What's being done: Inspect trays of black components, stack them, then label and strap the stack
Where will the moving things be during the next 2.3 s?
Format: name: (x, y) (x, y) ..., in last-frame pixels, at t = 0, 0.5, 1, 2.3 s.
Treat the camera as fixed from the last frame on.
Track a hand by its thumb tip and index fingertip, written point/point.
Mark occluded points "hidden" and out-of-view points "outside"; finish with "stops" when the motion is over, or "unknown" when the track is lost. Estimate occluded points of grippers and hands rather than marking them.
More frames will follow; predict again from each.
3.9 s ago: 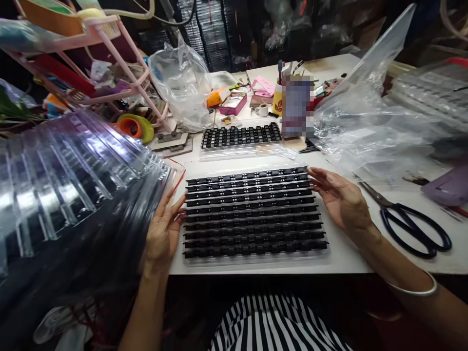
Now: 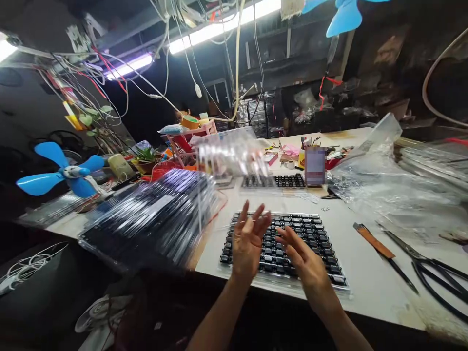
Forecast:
clear ribbed plastic tray: (234, 175) (276, 231) (277, 243) (273, 239)
left hand: (251, 219)/(247, 202) (205, 225)/(210, 218) (233, 231)/(233, 220) (231, 234)/(232, 222)
right hand: (291, 243)/(284, 227) (330, 207)/(328, 200) (328, 224)/(333, 215) (326, 238)/(316, 224)

